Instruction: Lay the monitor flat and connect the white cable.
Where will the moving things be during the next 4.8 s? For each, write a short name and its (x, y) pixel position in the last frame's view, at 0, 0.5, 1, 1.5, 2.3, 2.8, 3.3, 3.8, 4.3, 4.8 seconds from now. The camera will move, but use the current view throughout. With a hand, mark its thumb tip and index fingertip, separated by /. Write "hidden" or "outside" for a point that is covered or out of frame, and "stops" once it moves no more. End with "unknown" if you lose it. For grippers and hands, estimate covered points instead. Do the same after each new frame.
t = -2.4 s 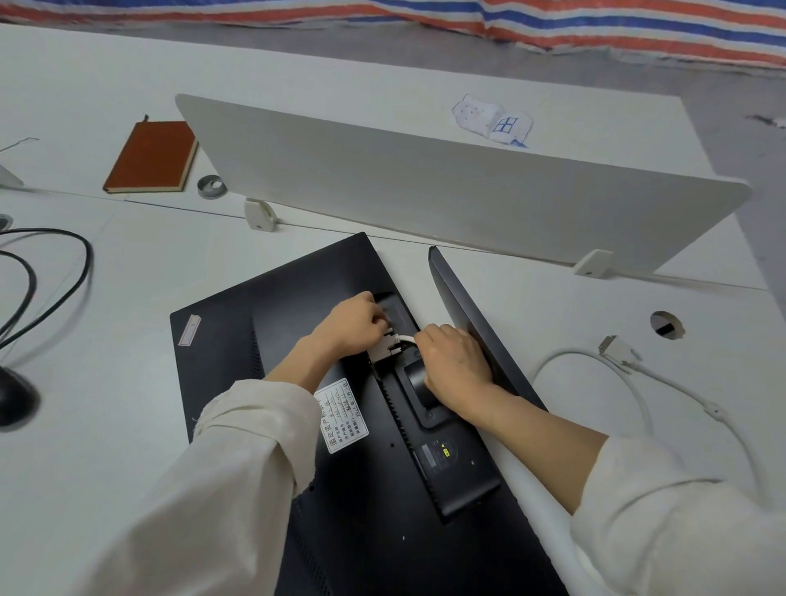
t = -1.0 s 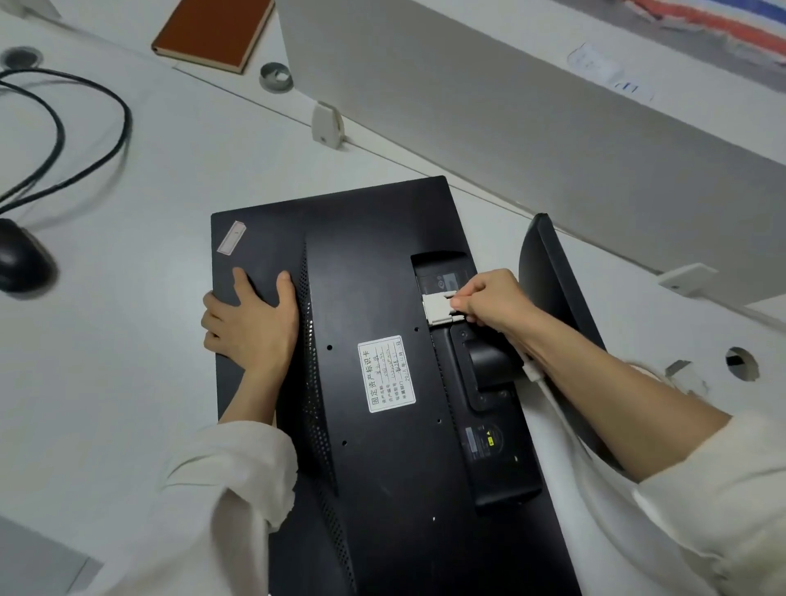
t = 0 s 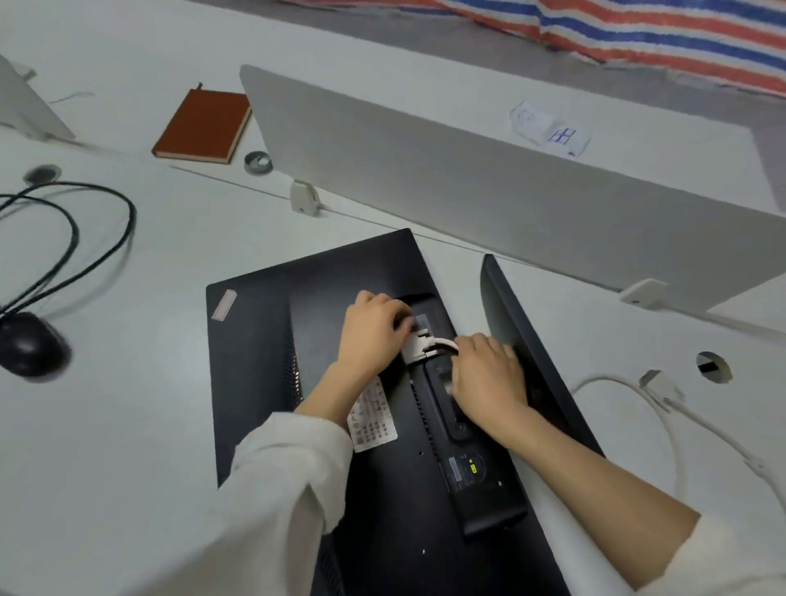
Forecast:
white video cable: (639, 391) (645, 388) (647, 389) (650, 393) stops
left hand: (412, 312)/(409, 312) (429, 316)/(415, 325) (431, 322)/(415, 321) (430, 323)/(417, 322) (422, 320)/(414, 329) (431, 318)/(419, 314) (430, 314)/(418, 315) (436, 312)/(423, 308) (430, 318)/(423, 316) (426, 358)/(420, 354)
right hand: (453, 357)/(456, 335) (458, 362)/(458, 351) (455, 389)/(459, 374) (456, 383)/(461, 371) (455, 353)/(456, 340) (454, 386)/(461, 370) (449, 384)/(457, 367) (446, 389)/(455, 370) (452, 389)/(459, 367) (459, 359)/(454, 334)

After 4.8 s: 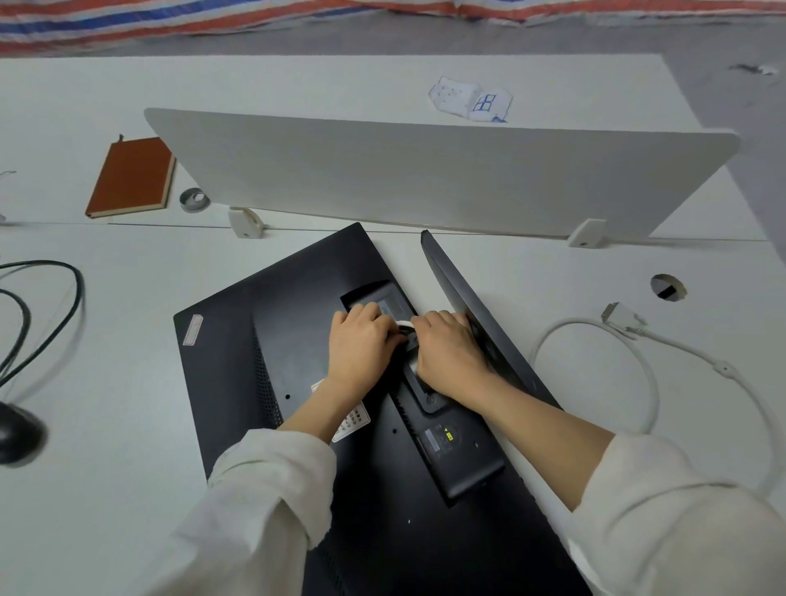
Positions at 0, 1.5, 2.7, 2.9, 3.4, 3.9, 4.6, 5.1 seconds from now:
white video cable: (604, 327) (610, 329) (609, 329) (608, 330) (610, 329) (612, 330) (601, 461) (637, 470)
left hand: (392, 347)/(384, 346) (393, 342)/(385, 337) (385, 341)/(388, 340) (389, 336)/(390, 334) (394, 326)/(388, 323) (379, 361)/(388, 355) (439, 403)/(453, 357) (496, 433)/(487, 433)
right hand: (420, 341)/(412, 318) (438, 354)/(428, 328) (440, 364)/(428, 328) (438, 359)/(428, 327) (438, 359)/(429, 331) (444, 376)/(431, 335) (557, 490)/(533, 461) (675, 452)/(647, 440)

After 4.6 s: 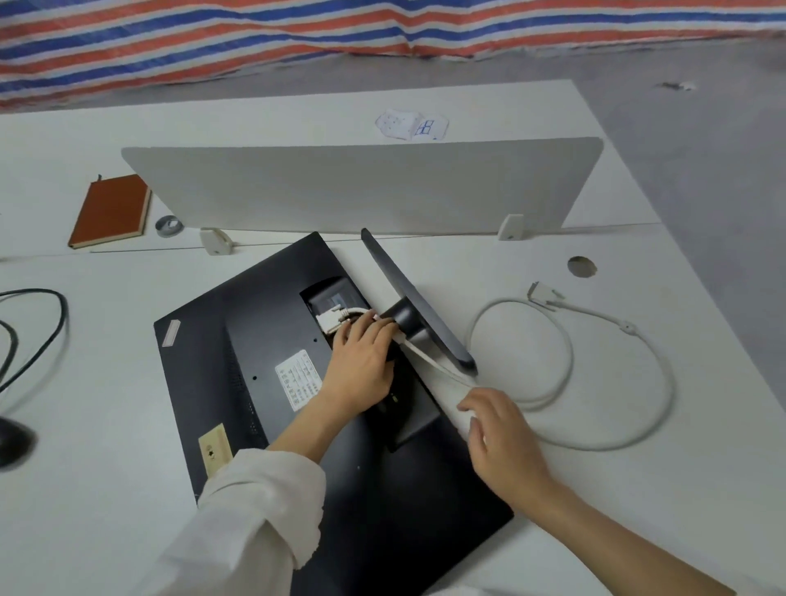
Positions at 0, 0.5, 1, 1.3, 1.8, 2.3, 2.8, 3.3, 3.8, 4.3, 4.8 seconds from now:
white video cable: (516, 403) (491, 393) (478, 307) (473, 294) (476, 281) (475, 256) (464, 230) (502, 192) (473, 261) (531, 462) (531, 462)
left hand: (383, 372)/(393, 332) (421, 382)/(416, 384) (547, 296)/(527, 295) (534, 273)/(516, 281) (524, 266)/(512, 276) (537, 238)/(522, 250) (522, 202)/(504, 218) (511, 203)/(510, 212) (529, 238)/(524, 240) (616, 344)/(613, 320) outside
right hand: (474, 423)/(456, 404) (571, 387)/(552, 382) (633, 344)/(641, 320) (637, 316)/(632, 327) (677, 269)/(671, 276) (607, 248)/(592, 236) (565, 223)/(576, 241) (681, 113)/(683, 109) (649, 270)/(635, 260) (684, 433)/(665, 418) outside

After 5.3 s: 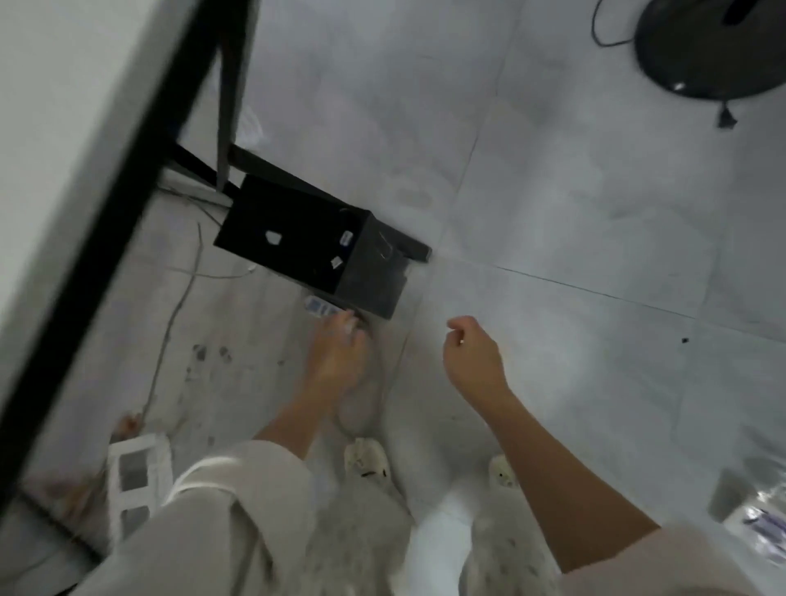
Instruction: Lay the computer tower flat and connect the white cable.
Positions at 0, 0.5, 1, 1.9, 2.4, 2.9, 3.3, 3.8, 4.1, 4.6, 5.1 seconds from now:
white video cable: (203, 274) (203, 274) (203, 274) (203, 274) (203, 274) (203, 274) (203, 274) (203, 274) (203, 274) (207, 293) (222, 319)
black computer tower: (313, 246) (319, 273) (318, 270) (420, 290) (406, 281) (370, 259) (364, 257) (386, 251) stops
left hand: (358, 327)/(351, 311) (323, 283)/(301, 256) (323, 278)/(302, 255) (440, 333)/(405, 287) (454, 341)/(431, 302) (433, 316)/(415, 289) (413, 311)/(403, 286) (295, 325)/(277, 305) (271, 319)/(258, 299) (252, 289)/(245, 268) (278, 300)/(272, 300)
right hand: (455, 331)/(449, 322) (313, 237)/(369, 222) (332, 242)/(384, 219) (472, 229)/(474, 227) (488, 245)/(473, 252) (459, 241)/(445, 247) (418, 222)/(409, 210) (331, 338)/(317, 316) (310, 342)/(290, 316) (322, 328)/(311, 301) (327, 319)/(323, 298)

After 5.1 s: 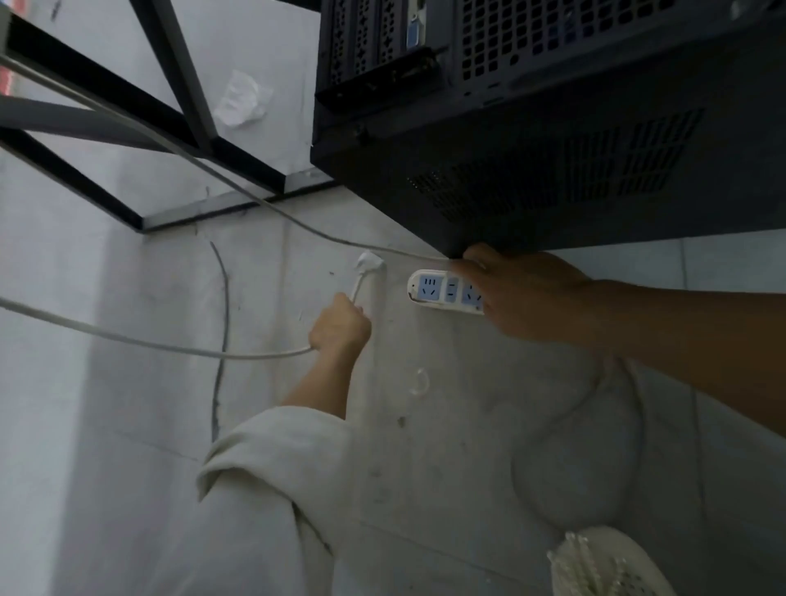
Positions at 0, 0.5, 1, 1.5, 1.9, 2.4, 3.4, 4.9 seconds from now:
white video cable: (209, 354) (118, 443) outside hidden hidden outside outside outside
left hand: (355, 305)/(345, 311) (343, 353)/(351, 363) (221, 247)/(255, 294) outside outside outside outside outside
right hand: (477, 296)/(450, 255) (471, 289)/(445, 265) (363, 205)/(339, 196) outside outside outside outside outside

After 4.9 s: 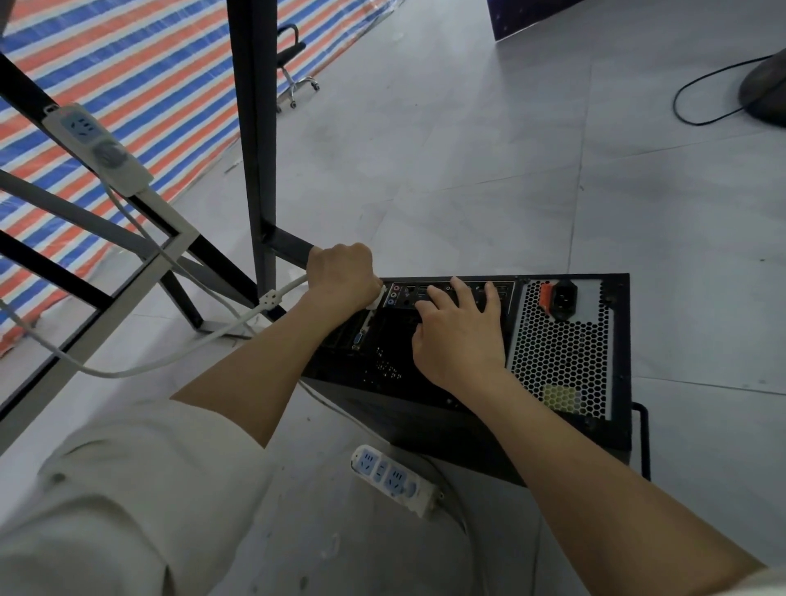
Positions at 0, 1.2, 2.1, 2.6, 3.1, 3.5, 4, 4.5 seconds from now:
white video cable: (172, 359) (77, 363) stops

